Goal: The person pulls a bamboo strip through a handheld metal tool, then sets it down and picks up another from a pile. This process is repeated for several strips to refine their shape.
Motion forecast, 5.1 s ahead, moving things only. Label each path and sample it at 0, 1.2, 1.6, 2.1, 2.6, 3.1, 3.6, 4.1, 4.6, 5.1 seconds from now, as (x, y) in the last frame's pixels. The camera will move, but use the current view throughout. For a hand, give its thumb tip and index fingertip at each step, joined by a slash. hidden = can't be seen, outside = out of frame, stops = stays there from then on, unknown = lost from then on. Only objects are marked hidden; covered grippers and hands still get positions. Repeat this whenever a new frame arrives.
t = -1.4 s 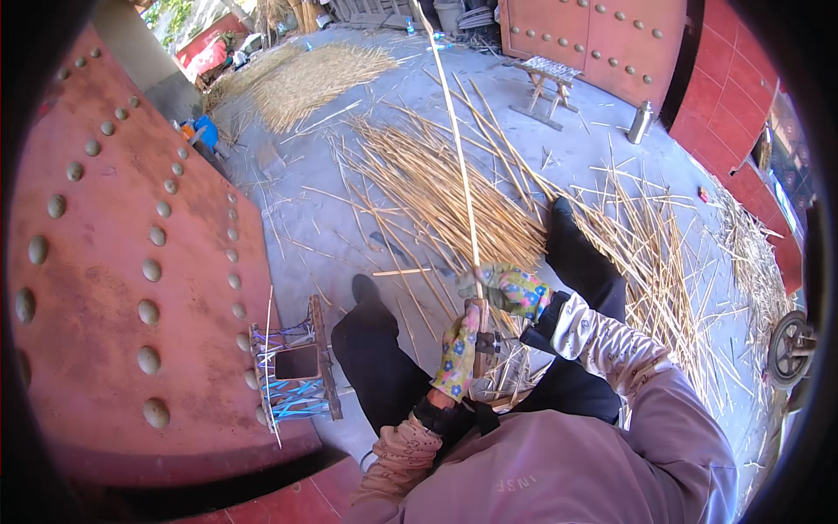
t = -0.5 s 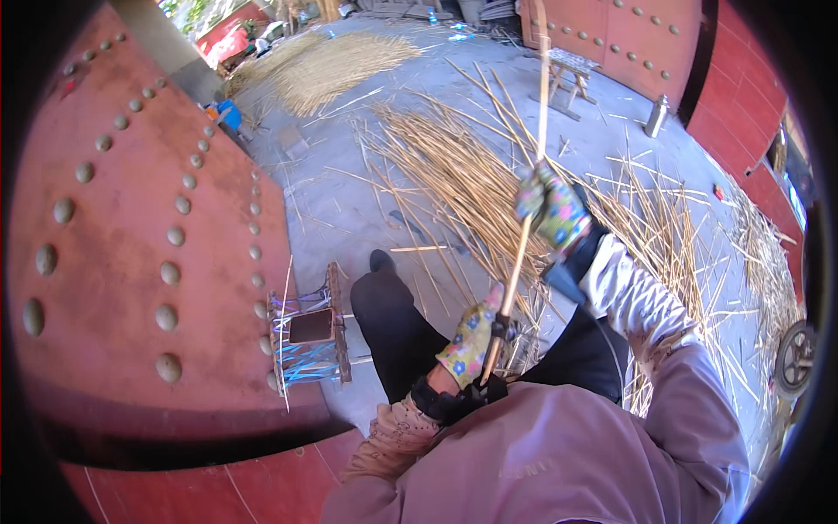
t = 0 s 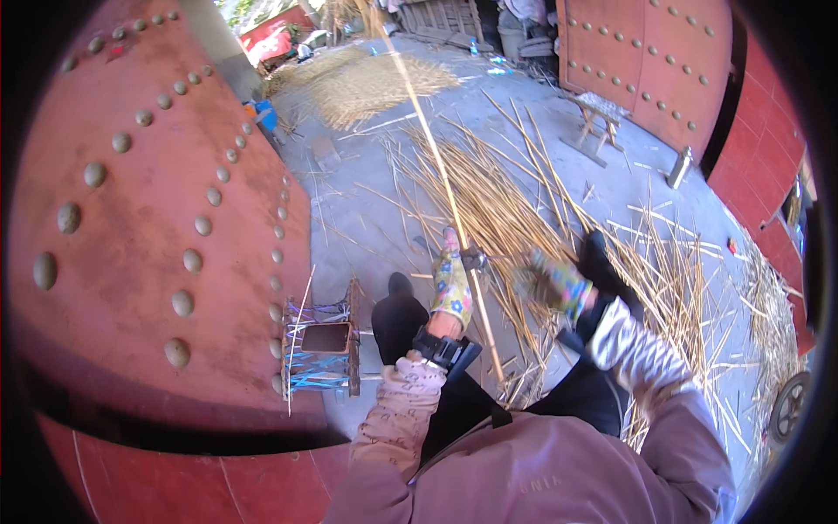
wood and metal splitting tool: (473, 259) hidden (437, 257) (405, 246) (413, 248) (422, 249) (505, 323) (507, 363) (524, 367) (520, 330)
long bamboo strip: (443, 177) (464, 287) (462, 282) hidden hidden hidden hidden hidden hidden hidden
long crooked bamboo strip: hidden hidden hidden hidden (451, 239) (452, 241) (483, 226) (535, 222) (529, 238) (523, 249)
right hand: (524, 253)/(505, 261) (583, 375)/(564, 385) (542, 346)/(531, 352) (661, 282)/(664, 270) (500, 325)/(498, 312) (499, 323)/(500, 319) (500, 256)/(491, 267) (544, 183)/(529, 196) (551, 246)/(545, 263) (535, 213)/(524, 224)

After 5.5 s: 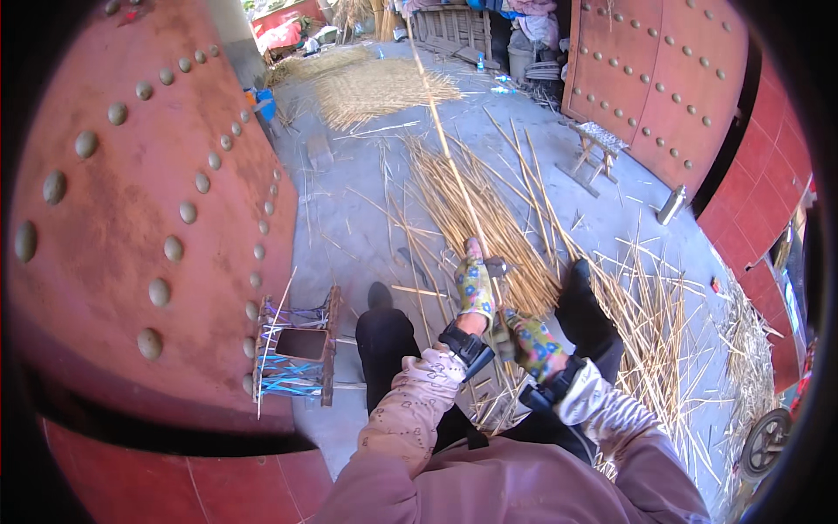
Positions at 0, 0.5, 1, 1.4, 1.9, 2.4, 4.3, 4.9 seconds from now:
wood and metal splitting tool: (494, 267) (447, 234) (395, 238) (462, 285) (341, 242) (380, 269) hidden hidden
long crooked bamboo strip: (458, 177) (456, 244) (455, 302) (482, 306) hidden hidden hidden hidden
thick pale bamboo strip: hidden hidden hidden hidden hidden hidden (567, 287) (493, 189)
left hand: (469, 239)/(491, 259) (420, 230)/(446, 235) (369, 241)/(396, 242) (423, 268)/(446, 272) (318, 236)/(341, 239) (358, 258)/(376, 261) (537, 315)/(539, 294) (533, 272)/(532, 257)
right hand: (508, 307)/(496, 325) (585, 382)/(583, 388) (568, 405)/(557, 411) (523, 354)/(511, 355) (648, 389)/(647, 382) (512, 268)/(494, 265) (691, 301)/(688, 288) (617, 325)/(624, 300)

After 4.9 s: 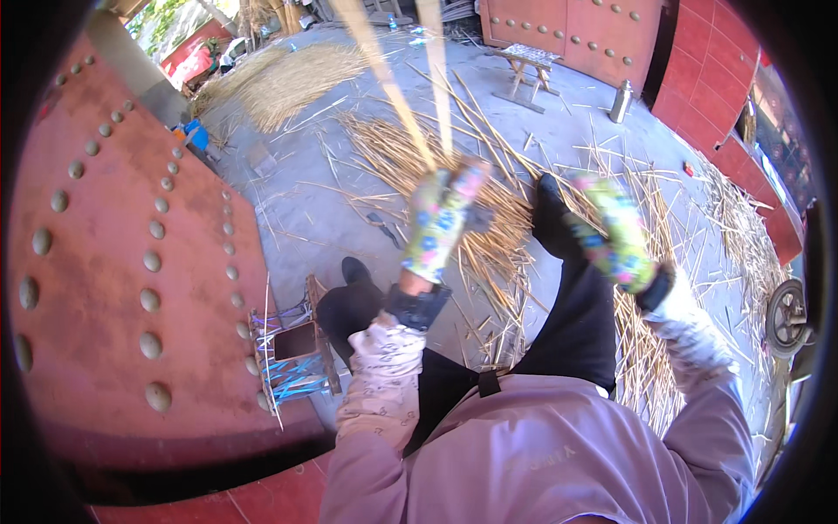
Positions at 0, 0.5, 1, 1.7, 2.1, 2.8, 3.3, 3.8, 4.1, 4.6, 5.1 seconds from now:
wood and metal splitting tool: hidden (401, 231) (393, 230) (405, 220) (401, 216) (401, 216) (397, 219) (396, 227) (409, 251) (481, 308) (495, 343)
thick pale bamboo strip: (409, 124) (349, 195) (341, 198) (355, 195) (350, 195) (360, 199) (371, 209) (387, 190) (481, 139) (511, 161) (553, 167)
slender bamboo strip: (443, 118) (368, 175) (363, 177) (374, 171) (367, 179) (378, 181) (401, 211) (409, 223) (437, 254) stops
very thin bamboo strip: hidden hidden hidden hidden (441, 182) (566, 117) hidden hidden hidden hidden hidden
left hand: (477, 191)/(473, 178) (386, 206)/(394, 217) (380, 209)/(391, 221) (392, 195)/(398, 205) (388, 192)/(398, 200) (389, 189)/(397, 196) (384, 192)/(397, 202) (380, 201)/(392, 209) (390, 224)/(411, 236) (487, 289)/(487, 298) (498, 304)/(513, 317)
right hand: (586, 219)/(582, 190) (500, 227)/(495, 218) (497, 234)/(496, 223) (494, 239)/(494, 237) (496, 230)/(494, 235) (656, 234)/(656, 230) (497, 272)/(488, 250) (476, 264)/(471, 264) (497, 198)/(487, 205) (520, 147)/(504, 159) (564, 149)/(548, 158)

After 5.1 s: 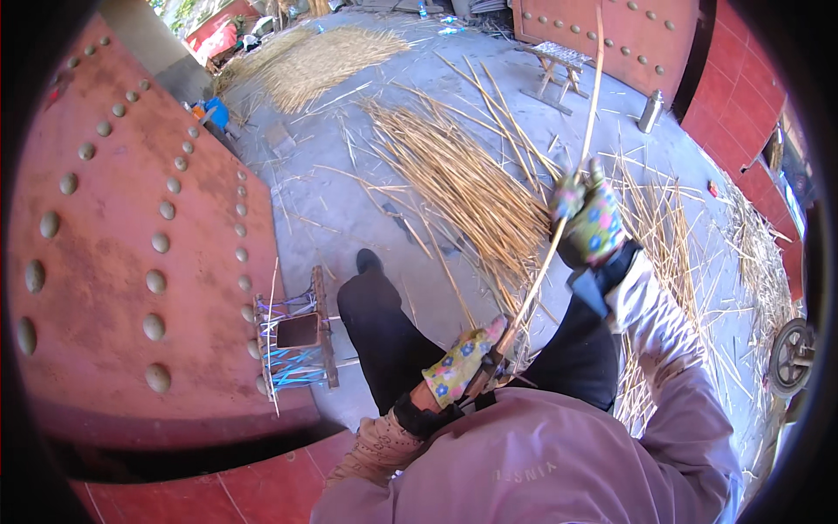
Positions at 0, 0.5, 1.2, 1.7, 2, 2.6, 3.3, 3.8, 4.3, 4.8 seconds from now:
wood and metal splitting tool: (494, 362) (499, 327) (394, 191) (458, 222) (312, 220) (370, 231) (374, 239) (441, 299) (461, 327) (465, 330)
thick pale bamboo strip: (576, 183) (534, 209) (412, 217) (467, 247) (478, 283) hidden hidden hidden hidden hidden
slender bamboo strip: (440, 262) (440, 262) (440, 262) (440, 262) (440, 262) (440, 262) (425, 242) (561, 170) (578, 195) (572, 191)
left hand: (502, 323)/(516, 336) (494, 281)/(502, 308) (362, 192)/(388, 196) (425, 212)/(449, 216) (284, 218)/(310, 213) (345, 216)/(364, 219) (359, 241)/(374, 246) (432, 277)/(448, 281) (447, 320)/(457, 306) (464, 336)/(473, 303)
right hand: (590, 163)/(571, 172) (543, 180)/(529, 190) (556, 335)/(540, 340) (528, 261)/(496, 275) (592, 343)/(581, 356) (503, 288)/(496, 280) (463, 309)/(463, 312) (589, 132)/(579, 130) (606, 143)/(597, 144) (597, 147)/(590, 148)

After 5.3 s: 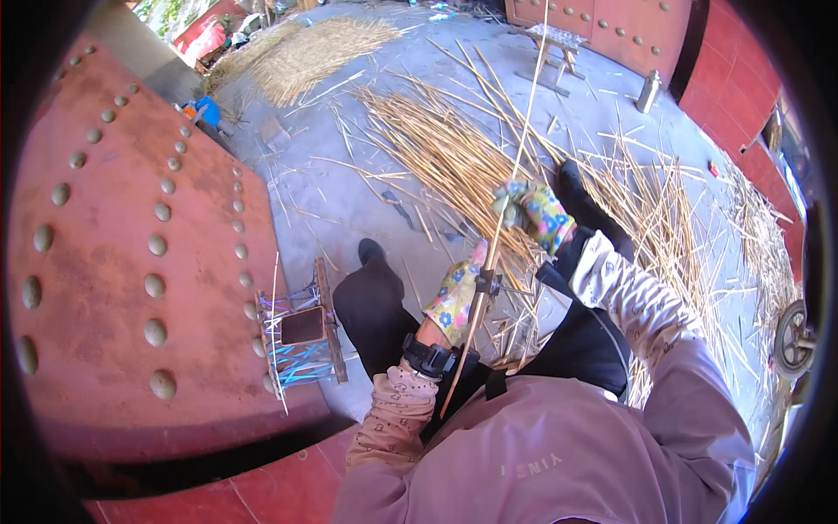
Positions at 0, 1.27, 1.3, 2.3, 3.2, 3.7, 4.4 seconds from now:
wood and metal splitting tool: (487, 282) (393, 194) (368, 194) (382, 211) (424, 236) (502, 309) (510, 343)
slender bamboo strip: (505, 203) (407, 222) (404, 226) hidden hidden hidden hidden
long pale bamboo strip: hidden hidden hidden hidden (388, 159) (542, 151) (576, 179)
left hand: (483, 251)/(489, 280) (364, 195)/(394, 191) (344, 194)/(373, 189) (352, 200)/(375, 205) (402, 212)/(425, 220) (496, 273)/(511, 282) (519, 314)/(518, 326)
right hand: (515, 186)/(504, 184) (528, 284)/(520, 279) (547, 295)/(539, 289) (460, 251)/(455, 237) (487, 253)/(471, 256) (549, 150)/(528, 156) (594, 128)/(578, 139)

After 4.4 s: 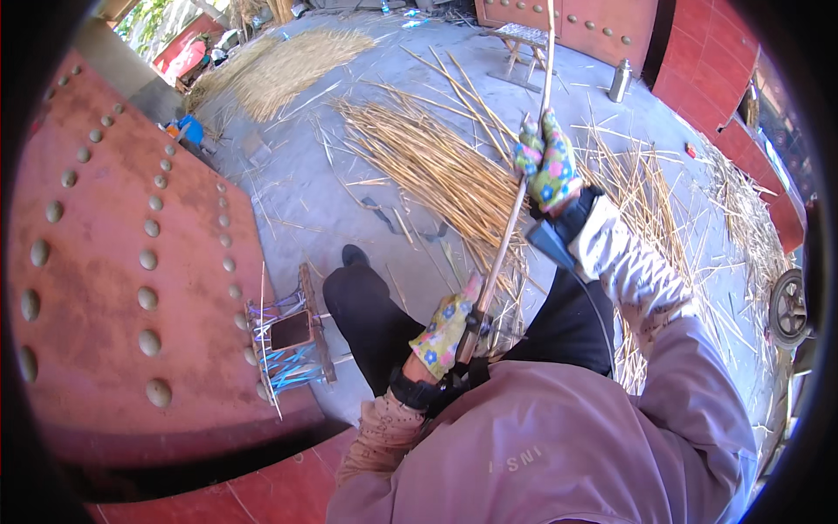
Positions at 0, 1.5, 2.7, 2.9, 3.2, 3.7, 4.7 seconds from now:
wood and metal splitting tool: (477, 322) (345, 201) (427, 245) (474, 235) (312, 198) (317, 229) (365, 241)
long pale bamboo strip: (530, 164) (379, 225) (417, 163) (474, 165) (399, 211) (417, 214) (443, 235)
left hand: (481, 293)/(485, 307) (318, 209)/(337, 202) (413, 212)/(438, 221) (449, 196)/(480, 197) (299, 185)/(320, 190) (284, 225)/(308, 219) (337, 230)/(364, 231)
right hand: (549, 115)/(534, 128) (566, 319)/(557, 325) (617, 220)/(608, 220) (554, 240)/(534, 231) (582, 270)/(559, 281) (582, 236)/(575, 214) (569, 245)/(560, 225)

